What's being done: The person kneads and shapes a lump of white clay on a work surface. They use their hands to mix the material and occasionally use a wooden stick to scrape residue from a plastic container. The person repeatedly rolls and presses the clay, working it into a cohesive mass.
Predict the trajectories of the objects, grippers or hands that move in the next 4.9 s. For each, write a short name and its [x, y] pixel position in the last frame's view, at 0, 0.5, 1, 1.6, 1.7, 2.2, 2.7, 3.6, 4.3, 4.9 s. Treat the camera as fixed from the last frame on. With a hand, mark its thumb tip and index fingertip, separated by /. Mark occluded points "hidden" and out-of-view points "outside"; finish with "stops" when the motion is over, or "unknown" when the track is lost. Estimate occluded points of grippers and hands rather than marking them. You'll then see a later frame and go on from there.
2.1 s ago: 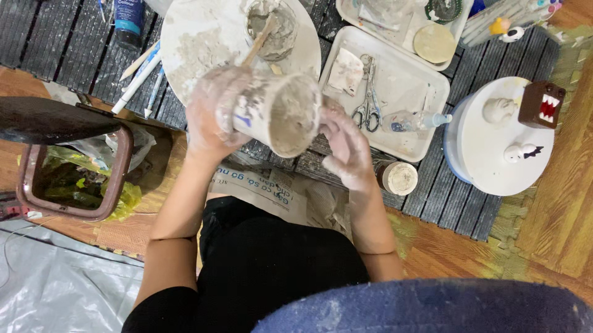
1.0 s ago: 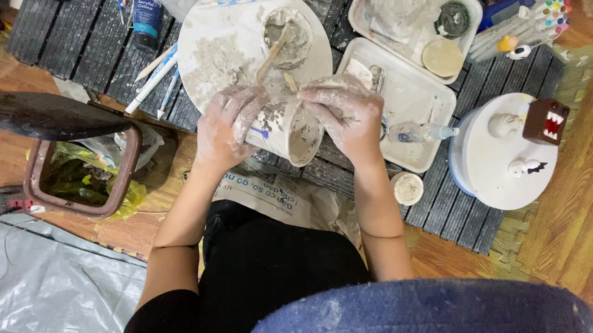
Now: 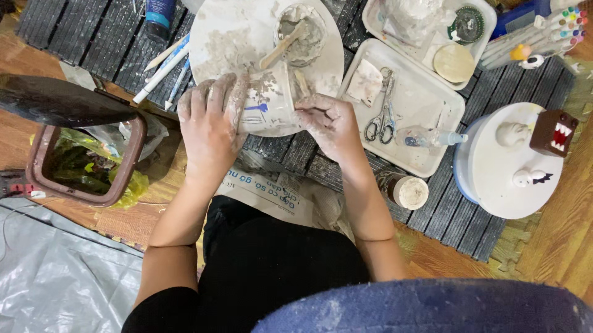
tall clay-smeared plastic cup: [266, 99] [269, 100] [224, 86] [199, 77] [210, 76] [248, 65] [258, 90] [193, 63] [273, 68] [260, 73]
left hand: [243, 124]/[243, 76] [243, 121]/[246, 75] [241, 116]/[188, 71] [216, 118]/[206, 82] [231, 118]/[220, 82] [280, 121]/[240, 81] [292, 121]/[268, 89] [234, 105]/[258, 95] [245, 91]/[224, 45] [282, 88]/[262, 40]
right hand: [298, 115]/[297, 106] [296, 100]/[290, 88] [297, 77]/[299, 91] [302, 78]/[288, 67] [295, 87]/[286, 64] [272, 120]/[295, 70] [270, 142]/[287, 93] [302, 114]/[312, 85] [263, 124]/[297, 68] [264, 122]/[298, 73]

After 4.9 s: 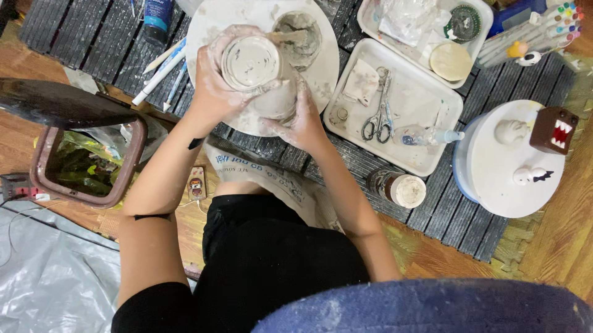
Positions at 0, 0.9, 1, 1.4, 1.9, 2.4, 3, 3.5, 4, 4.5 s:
tall clay-smeared plastic cup: [259, 74] [265, 76] [260, 74] [233, 67] [214, 82] [251, 97] [264, 106] [269, 115] [274, 130] [271, 137]
left hand: [281, 88]/[261, 41] [279, 91]/[245, 22] [287, 80]/[237, 22] [200, 46]/outside [158, 18]/[208, 21] [174, 34]/[219, 24] [209, 58]/[223, 37] [217, 70]/[228, 46] [238, 103]/[260, 70] [248, 105]/[268, 78]
right hand: [264, 123]/[297, 73] [262, 116]/[298, 70] [260, 116]/[297, 68] [267, 124]/[313, 84] [316, 128]/[313, 119] [250, 129]/[240, 108] [234, 100]/[229, 79] [239, 100]/[234, 83] [241, 106]/[237, 92] [241, 112]/[236, 99]

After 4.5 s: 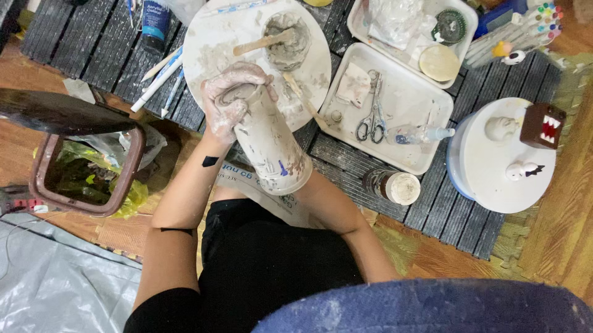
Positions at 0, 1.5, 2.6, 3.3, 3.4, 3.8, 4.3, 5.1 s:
tall clay-smeared plastic cup: [267, 139] [442, 76] [439, 69] stops
clay-smeared white turntable: [258, 63] [258, 63] [270, 62] stops
small lump of clay: hidden hidden hidden [264, 114] [266, 110] [291, 110] hidden hidden
left hand: [243, 107]/[262, 82] [405, 68]/[435, 90] [236, 119]/[223, 93] [273, 116]/[265, 90] [286, 115]/[276, 88] [305, 118]/[306, 96] [259, 72]/[256, 61] [262, 25]/[243, 4]
right hand: [237, 116]/[232, 105] [526, 185]/[516, 160] [272, 111]/[259, 95] [349, 102]/[313, 90] [348, 101]/[311, 93] [348, 109]/[305, 107] [351, 106]/[312, 99] [314, 68]/[312, 42]

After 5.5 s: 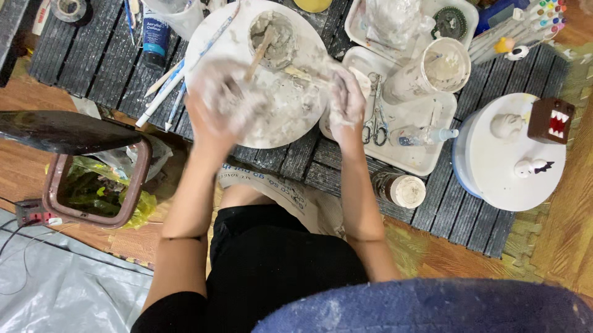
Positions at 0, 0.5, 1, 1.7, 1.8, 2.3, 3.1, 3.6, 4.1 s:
small lump of clay: hidden [255, 121] [258, 127] [262, 134] [262, 134] [264, 132] [267, 130] hidden hidden
left hand: [262, 94]/[241, 74] [264, 127]/[257, 101] [258, 125]/[252, 107] [262, 133]/[255, 123] [249, 123]/[243, 118] [251, 116]/[247, 100] [256, 121]/[256, 104] [248, 117]/[245, 97] [261, 83]/[240, 23]
right hand: [330, 86]/[326, 68] [296, 93]/[296, 74] [293, 119]/[286, 103] [286, 131]/[279, 112] [292, 127]/[285, 110] [295, 125]/[292, 103] [264, 144]/[272, 116] [301, 133]/[295, 131] [289, 77]/[280, 37]

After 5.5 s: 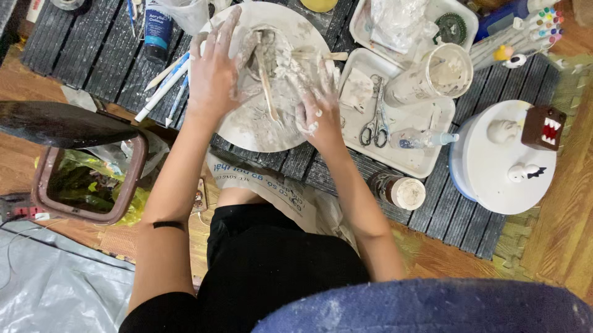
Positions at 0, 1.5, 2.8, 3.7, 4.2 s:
small lump of clay: hidden [276, 125] [254, 119] [248, 121] [245, 122]
left hand: [235, 75]/[248, 40] [299, 123]/[288, 99] [265, 122]/[255, 100] [250, 117]/[250, 99] [264, 117]/[249, 101]
right hand: [305, 103]/[291, 77] [346, 126]/[323, 88] [308, 118]/[304, 95] [295, 124]/[314, 90] [279, 134]/[292, 105]

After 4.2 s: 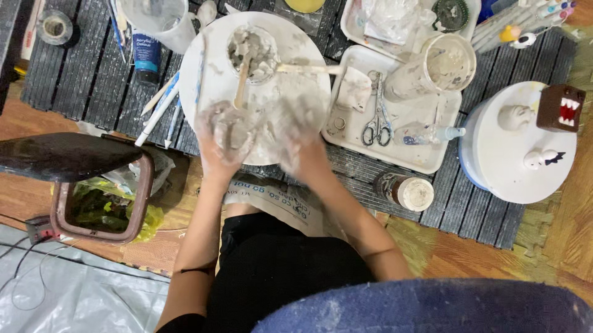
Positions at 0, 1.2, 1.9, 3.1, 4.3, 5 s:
plastic bag of white clay: [397, 19] [397, 19] [397, 19] [397, 19] [414, 8] [400, 18]
small lump of clay: [233, 134] [275, 140] [266, 139] hidden hidden hidden
left hand: [253, 127]/[235, 113] [296, 150]/[277, 121] [280, 141]/[281, 132] [348, 93]/[359, 57] [397, 53]/[402, 33] [383, 58]/[389, 33]
right hand: [270, 142]/[279, 113] [369, 138]/[312, 108] [358, 166]/[305, 116] [512, 121]/[506, 106] outside [433, 20]/[426, 2]

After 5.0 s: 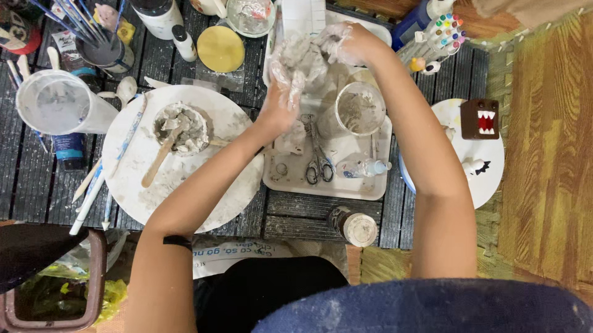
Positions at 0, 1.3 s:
plastic bag of white clay: [300, 59] [290, 69]
right hand: [329, 57]/[319, 42] [331, 70]/[331, 63]

